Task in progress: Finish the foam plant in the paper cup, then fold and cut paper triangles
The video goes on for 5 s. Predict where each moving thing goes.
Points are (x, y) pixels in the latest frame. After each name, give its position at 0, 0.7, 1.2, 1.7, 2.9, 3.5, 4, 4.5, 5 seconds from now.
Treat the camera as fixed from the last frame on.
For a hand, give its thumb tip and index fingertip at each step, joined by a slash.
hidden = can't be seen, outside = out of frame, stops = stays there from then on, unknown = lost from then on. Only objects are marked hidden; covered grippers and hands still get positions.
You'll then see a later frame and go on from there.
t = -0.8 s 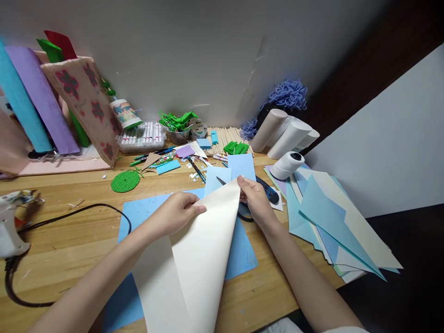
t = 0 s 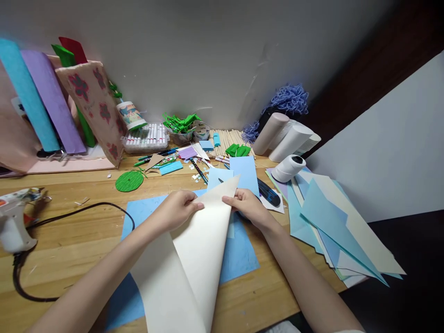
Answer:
large cream paper sheet folded into a triangle: (191, 259) (199, 248) (201, 245) (192, 249) (173, 215) (183, 249) (179, 178) (162, 151) (188, 189)
black scissors: (221, 181) (221, 181) (221, 181) (221, 181) (221, 181) (221, 181) (240, 204) (233, 201) (244, 194)
left hand: (205, 203)/(193, 213) (200, 194)/(191, 204) (198, 192)/(192, 201) (197, 191)/(195, 192) (158, 169)/(155, 171) (180, 204)/(173, 182) (153, 169)/(149, 179) (140, 156)/(143, 164) (171, 177)/(174, 187)
right hand: (223, 196)/(220, 198) (218, 197)/(213, 203) (216, 201)/(215, 209) (205, 218)/(210, 222) (217, 205)/(219, 208) (221, 203)/(221, 207) (243, 192)/(248, 192) (240, 205)/(239, 200) (230, 185)/(229, 187)

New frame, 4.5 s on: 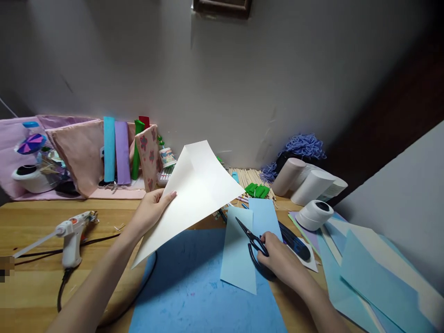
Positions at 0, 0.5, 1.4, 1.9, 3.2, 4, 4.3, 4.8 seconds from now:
large cream paper sheet folded into a triangle: (194, 190) (212, 226) (220, 215) (194, 188) (210, 199) stops
black scissors: (255, 245) (267, 240) (269, 240) (240, 256) (240, 258) stops
left hand: (179, 194)/(178, 199) (200, 213)/(200, 222) (219, 231)/(222, 225) (196, 204)/(200, 201) (211, 215)/(216, 219) stops
right hand: (263, 252)/(263, 246) (252, 227)/(250, 229) (256, 229)/(256, 229) (254, 244)/(226, 252) (245, 246)/(224, 261) (245, 250)/(228, 265) stops

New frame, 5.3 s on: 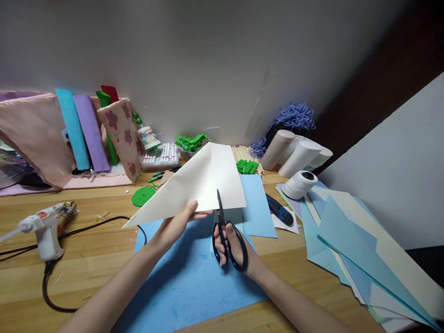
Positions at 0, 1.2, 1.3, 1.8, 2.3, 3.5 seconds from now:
large cream paper sheet folded into a triangle: (198, 184) (202, 190) (202, 190) (203, 192) (203, 193) (204, 199)
black scissors: (225, 233) (227, 232) (227, 232) (229, 229) (230, 230) (236, 227)
cream paper strip: hidden hidden hidden (239, 186) (238, 186) (245, 178)
left hand: (200, 199)/(203, 199) (204, 204)/(209, 205) (204, 203)/(208, 205) (207, 206)/(212, 208) (207, 208)/(212, 207) (214, 214)/(221, 214)
right hand: (227, 222)/(213, 235) (227, 218)/(216, 232) (227, 218)/(216, 232) (235, 213)/(218, 230) (233, 216)/(219, 230) (239, 209)/(222, 230)

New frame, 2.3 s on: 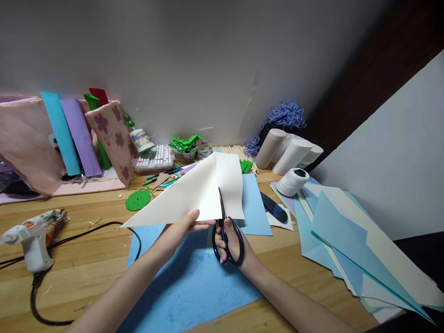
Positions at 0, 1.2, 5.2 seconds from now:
large cream paper sheet folded into a triangle: (197, 195) (198, 201) (210, 214)
cream paper strip: (232, 186) (237, 178) hidden
left hand: (201, 210)/(207, 208) (208, 215)/(216, 215) (222, 234)/(224, 234)
right hand: (227, 216)/(214, 231) (233, 210)/(217, 231) unknown

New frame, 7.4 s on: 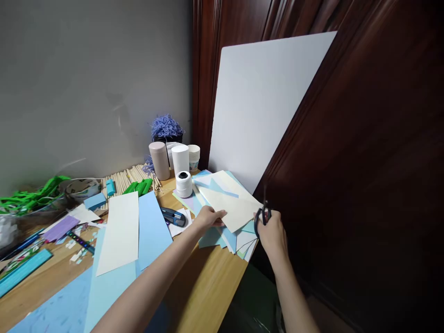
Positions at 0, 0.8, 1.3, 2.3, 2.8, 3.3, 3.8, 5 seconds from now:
black scissors: (263, 215) (231, 219) stops
cream paper strip: (121, 231) (121, 231) (118, 238) (121, 210) outside outside outside outside
pale aqua paper strip: (111, 282) (111, 282) (111, 282) (149, 255) (153, 231) stops
right hand: (256, 214)/(262, 214) (183, 229)/(186, 223) (119, 252)/(132, 227) (123, 231)/(128, 226) (47, 326)/(53, 308) (64, 319)/(15, 323) (50, 330)/(26, 301) (31, 330)/(47, 324)

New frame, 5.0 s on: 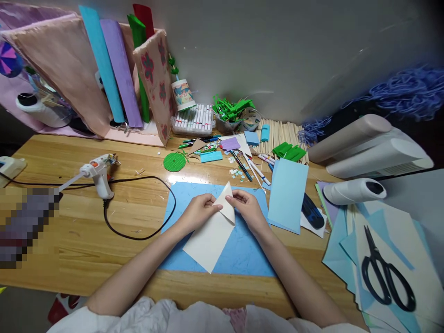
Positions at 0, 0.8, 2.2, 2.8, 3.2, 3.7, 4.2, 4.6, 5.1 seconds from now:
cream paper strip: (212, 233) (215, 229) (205, 235) stops

